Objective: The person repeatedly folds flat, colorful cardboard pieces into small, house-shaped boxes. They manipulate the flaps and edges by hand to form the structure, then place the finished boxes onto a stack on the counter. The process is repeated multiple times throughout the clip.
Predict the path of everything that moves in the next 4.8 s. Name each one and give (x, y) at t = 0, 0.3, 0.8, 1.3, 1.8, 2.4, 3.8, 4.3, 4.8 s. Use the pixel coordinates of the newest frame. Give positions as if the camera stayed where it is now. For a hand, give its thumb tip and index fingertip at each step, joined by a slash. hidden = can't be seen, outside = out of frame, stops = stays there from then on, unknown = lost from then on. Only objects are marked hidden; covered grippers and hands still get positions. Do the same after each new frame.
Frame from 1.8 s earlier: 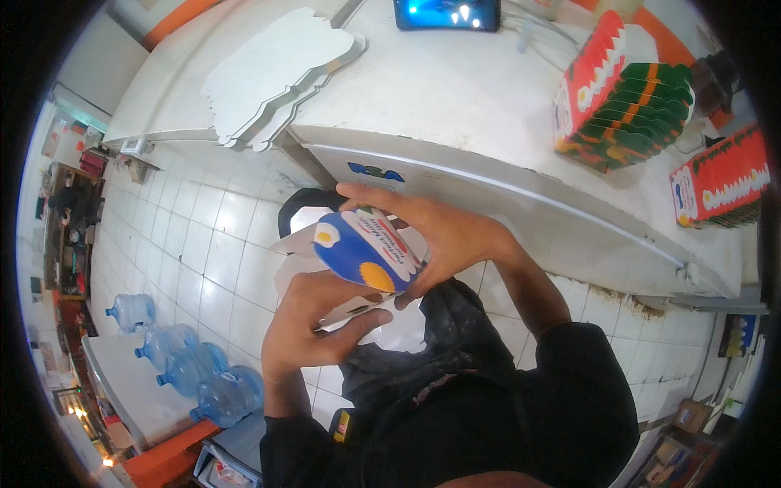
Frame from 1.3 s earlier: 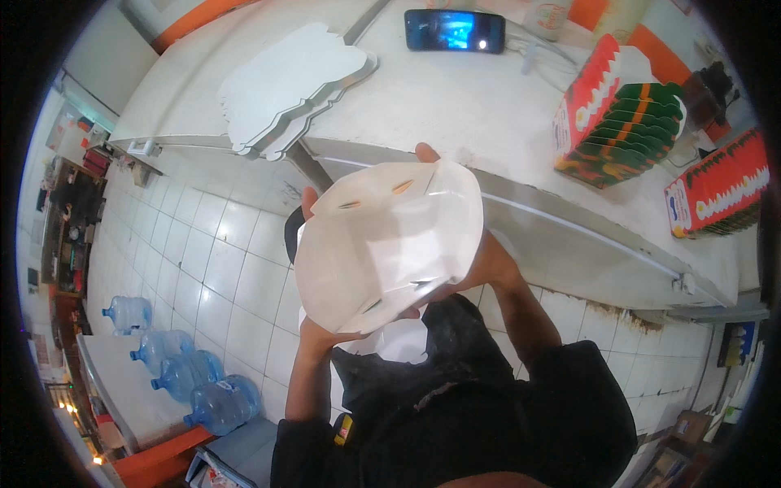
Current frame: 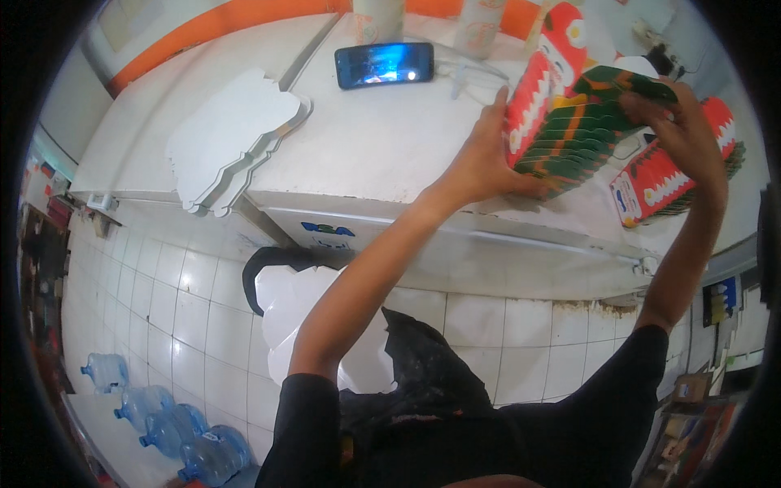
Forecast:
colorful folded cardboard box: (598, 76) (598, 77) (571, 66) (588, 94) (588, 84) (583, 90) (572, 78) stops
colorful cardboard box blank with white back: (315, 320) (315, 320) (315, 320) (315, 320) (315, 320) (315, 320) (346, 323) (347, 331) (330, 300)
left hand: (547, 195)/(502, 92) (546, 200)/(505, 97) (539, 196)/(502, 96) (538, 203)/(510, 101) (541, 205)/(511, 102) (538, 201)/(506, 102) (311, 370)/(304, 362) (305, 365)/(296, 356) (337, 367)/(290, 334)
right hand: (627, 98)/(627, 91) (623, 80)/(633, 95) (589, 63)/(559, 33) (587, 113)/(575, 88) (575, 100)/(577, 88) (573, 100)/(571, 92) (388, 288)/(398, 291) (396, 296)/(402, 290) (394, 303)/(382, 277)

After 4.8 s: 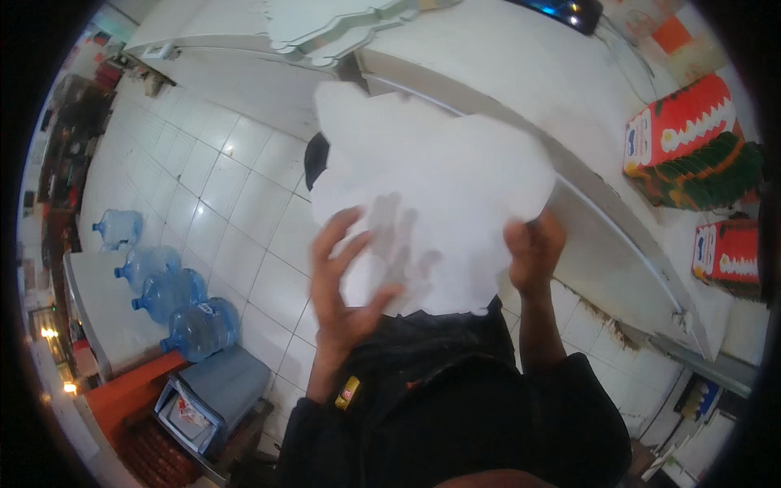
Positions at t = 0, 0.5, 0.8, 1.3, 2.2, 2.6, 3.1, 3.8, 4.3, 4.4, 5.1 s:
colorful cardboard box blank with white back: (427, 205) (362, 245) (403, 242) (449, 223) (430, 228) (406, 235) (385, 240) (375, 171) (365, 158) (360, 163) (331, 203)
left hand: (402, 286)/(363, 229) (277, 332)/(314, 235) (316, 291)/(366, 194) (381, 359)/(416, 226) (338, 289)/(395, 213) (321, 310)/(390, 231) (291, 274)/(312, 218) (373, 273)/(347, 229) (383, 269)/(353, 223) (380, 269)/(352, 222) (376, 267)/(345, 212)
right hand: (505, 237)/(495, 202) (397, 279)/(394, 236) (416, 258)/(414, 219) (421, 274)/(423, 201) (401, 278)/(414, 199) (403, 283)/(406, 223) (417, 294)/(416, 277) (431, 274)/(461, 261) (447, 256)/(479, 248) (447, 252)/(477, 245) (429, 257)/(444, 236)

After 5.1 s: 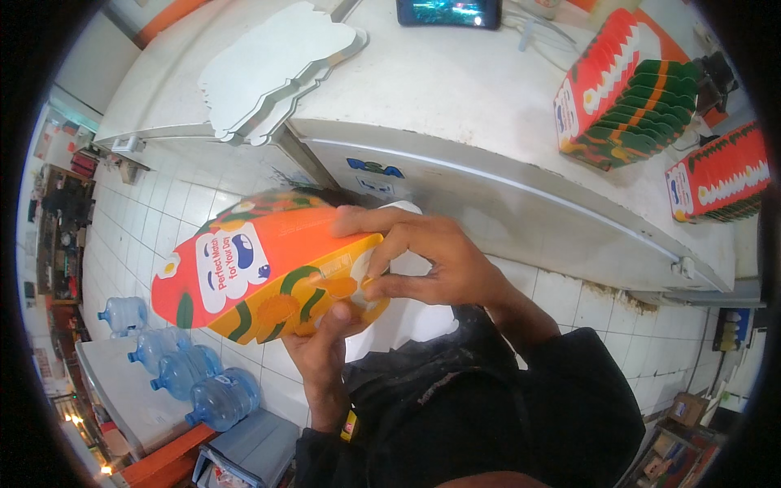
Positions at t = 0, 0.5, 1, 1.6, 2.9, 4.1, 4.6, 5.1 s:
colorful cardboard box blank with white back: (278, 266) (284, 250) (308, 228) (337, 230) (380, 262) (318, 258) stops
left hand: (335, 309)/(304, 268) (349, 304)/(319, 265) (331, 272)/(328, 241) (365, 266)/(337, 231) (358, 345)/(365, 277) (350, 307)/(341, 287) (359, 319)/(346, 291) (356, 304)/(343, 276)
right hand: (375, 291)/(378, 270) (372, 272)/(367, 206) (399, 256)/(395, 211) (409, 252)/(396, 199) (435, 242)/(441, 223) (370, 297)/(337, 273) (391, 321)/(346, 287) (364, 298)/(345, 258)

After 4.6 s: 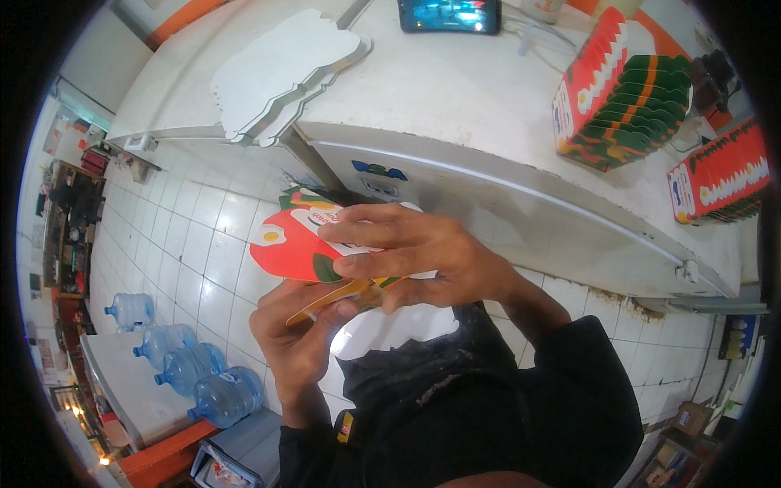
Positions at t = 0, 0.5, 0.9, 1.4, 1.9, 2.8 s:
colorful cardboard box blank with white back: (320, 254) (318, 253) (328, 267) (360, 245) (342, 233) (332, 238)
left hand: (354, 309)/(342, 282) (351, 294)/(340, 268) (359, 307)/(341, 276) (382, 329)/(384, 286) (347, 316)/(335, 231) (357, 312)/(373, 269)
right hand: (384, 312)/(340, 275) (361, 291)/(341, 250) (370, 294)/(339, 256) (398, 308)/(351, 172) (389, 303)/(348, 242) (374, 287)/(351, 245)

